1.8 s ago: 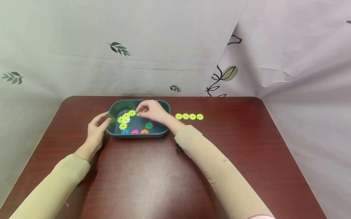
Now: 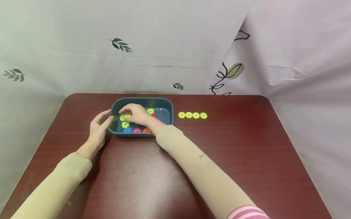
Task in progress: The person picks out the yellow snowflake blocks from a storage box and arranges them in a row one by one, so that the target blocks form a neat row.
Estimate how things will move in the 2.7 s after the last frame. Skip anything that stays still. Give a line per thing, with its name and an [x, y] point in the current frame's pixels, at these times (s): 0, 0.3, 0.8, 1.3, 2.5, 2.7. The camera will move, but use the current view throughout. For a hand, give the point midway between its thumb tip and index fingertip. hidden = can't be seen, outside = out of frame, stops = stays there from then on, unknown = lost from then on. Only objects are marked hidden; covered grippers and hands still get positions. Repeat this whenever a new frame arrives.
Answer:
yellow snowflake block: [123, 118] [124, 118] [127, 118] [129, 118] [132, 111] [137, 111]
right hand: [117, 117] [116, 117] [119, 119] [121, 120] [127, 110] [132, 109]

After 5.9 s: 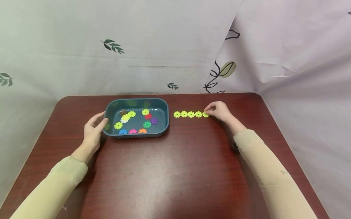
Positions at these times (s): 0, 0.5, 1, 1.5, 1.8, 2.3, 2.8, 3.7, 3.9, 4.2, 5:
right hand: [204, 112] [204, 109] [195, 105] [178, 101] [167, 99] [149, 102] [139, 108] [137, 112] [137, 113] [138, 115] [136, 117]

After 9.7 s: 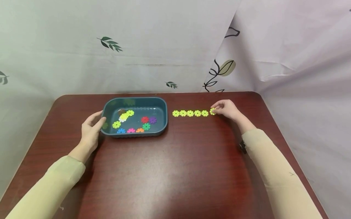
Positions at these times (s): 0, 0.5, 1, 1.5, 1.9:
right hand: [210, 110] [210, 111] [210, 111] [209, 108] [200, 101]

